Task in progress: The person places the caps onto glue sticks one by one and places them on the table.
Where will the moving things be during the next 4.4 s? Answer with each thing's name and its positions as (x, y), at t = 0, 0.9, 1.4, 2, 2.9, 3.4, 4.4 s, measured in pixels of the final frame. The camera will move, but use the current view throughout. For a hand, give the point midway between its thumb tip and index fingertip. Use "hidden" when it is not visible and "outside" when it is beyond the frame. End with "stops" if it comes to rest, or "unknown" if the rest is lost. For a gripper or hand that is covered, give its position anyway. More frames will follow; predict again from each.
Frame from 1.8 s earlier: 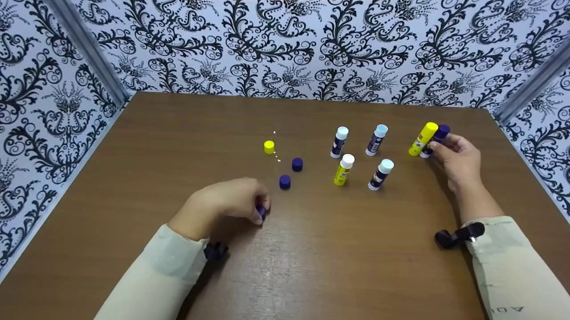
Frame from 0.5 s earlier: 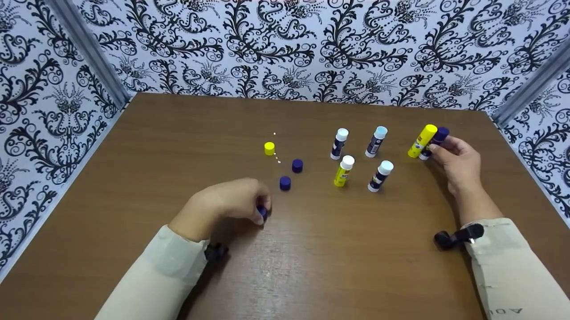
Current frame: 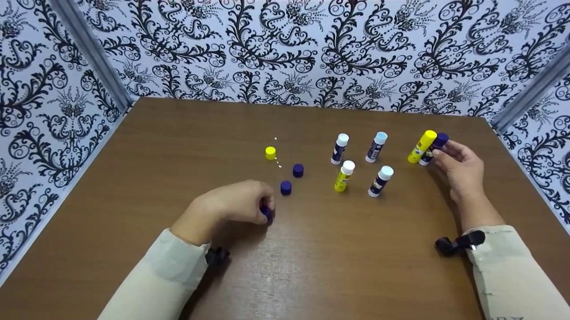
dark blue glue stick cap: (267, 213) (272, 207) (273, 202) (277, 199) (282, 190) (282, 187) (287, 178)
left hand: (267, 218) (272, 212) (275, 206) (279, 203) (284, 196) (285, 193) (290, 184)
right hand: (440, 148) (445, 149) (447, 149) (452, 146) (448, 142) (421, 146) (385, 172)

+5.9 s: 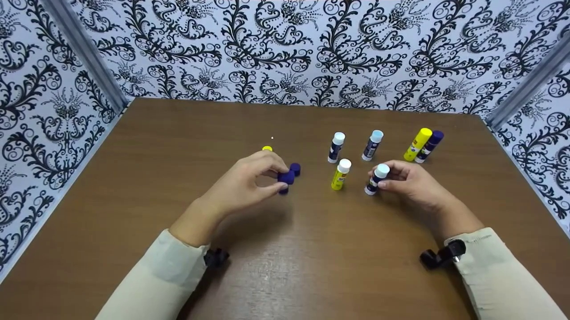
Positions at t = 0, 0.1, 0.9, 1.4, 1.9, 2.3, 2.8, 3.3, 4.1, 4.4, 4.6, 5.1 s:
dark blue glue stick cap: (286, 178) (286, 178) (288, 179) (289, 179) (289, 176) (291, 175) (292, 174) (296, 176) (303, 184) (307, 188) (309, 190) (314, 195)
blue and white glue stick: (377, 180) (377, 180) (377, 179) (378, 179) (376, 181) (373, 184) (368, 188) (365, 193) (359, 198) (357, 200) (355, 202) (351, 207)
left hand: (289, 184) (289, 184) (291, 185) (291, 185) (293, 182) (293, 181) (295, 179) (298, 182) (306, 188) (309, 192) (311, 196) (315, 202)
right hand: (377, 180) (377, 181) (377, 179) (378, 179) (375, 181) (372, 182) (367, 188) (362, 192) (355, 198) (354, 201) (352, 204) (348, 208)

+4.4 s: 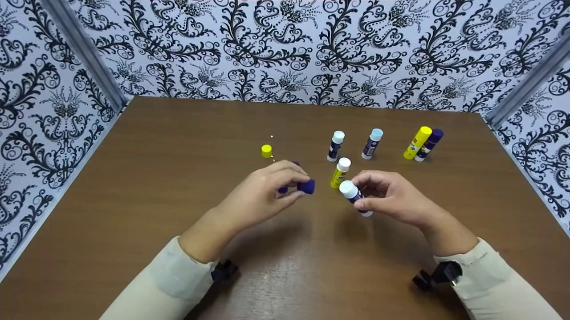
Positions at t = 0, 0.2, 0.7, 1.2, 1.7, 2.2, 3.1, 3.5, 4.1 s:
dark blue glue stick cap: (306, 187) (308, 188) (314, 194) (319, 200) (322, 205) (322, 207) (322, 210) stops
blue and white glue stick: (356, 198) (355, 201) (350, 205) (346, 211) (344, 214) stops
left hand: (308, 191) (310, 194) (315, 200) (321, 208) (324, 211) (324, 214) stops
right hand: (353, 200) (351, 202) (347, 207) (343, 213) (341, 215) (339, 217) (338, 219) stops

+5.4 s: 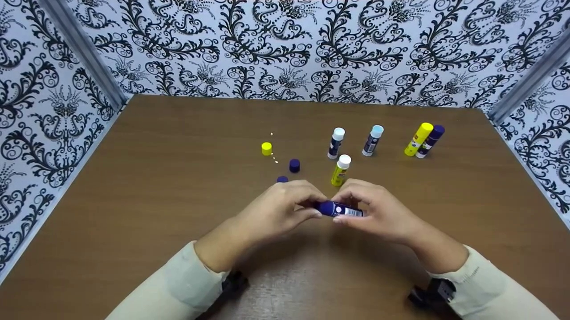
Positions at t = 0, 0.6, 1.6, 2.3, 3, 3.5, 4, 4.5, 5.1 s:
dark blue glue stick cap: (325, 208) (330, 203) (351, 169) (385, 139) (411, 123) (428, 116) (445, 115) (461, 116) (466, 124)
blue and white glue stick: (347, 212) (353, 207) (368, 180) (392, 162) (407, 149) (422, 142) (435, 139) (448, 138) (451, 143)
left hand: (327, 212) (332, 207) (333, 172) (314, 166) (303, 169) (300, 176) (297, 183) (296, 190) (293, 188)
right hand: (334, 214) (339, 209) (361, 181) (388, 153) (410, 138) (424, 131) (441, 127) (456, 127) (458, 134)

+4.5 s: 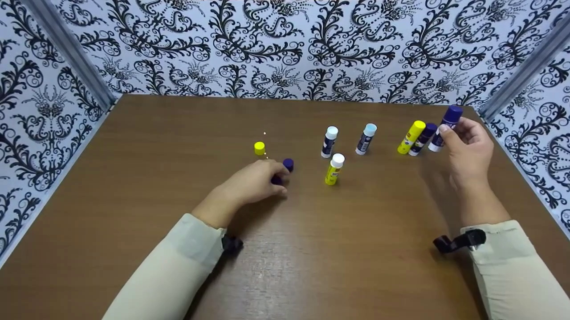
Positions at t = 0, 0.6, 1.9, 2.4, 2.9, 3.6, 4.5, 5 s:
dark blue glue stick cap: (453, 114) (457, 122) (442, 132) stops
blue and white glue stick: (441, 136) (443, 141) (430, 148) stops
right hand: (448, 125) (450, 132) (437, 142) (436, 142) (436, 142) (435, 143) (436, 142) (440, 140)

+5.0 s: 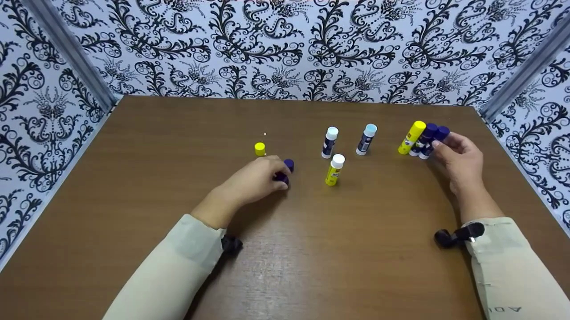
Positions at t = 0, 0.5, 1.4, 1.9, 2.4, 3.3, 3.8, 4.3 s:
dark blue glue stick cap: (281, 177) (283, 176) (285, 176) (287, 176) (288, 176) (291, 177) stops
right hand: (440, 140) (446, 136) (465, 126) (466, 120) (438, 117) (392, 120) (379, 127) (371, 135)

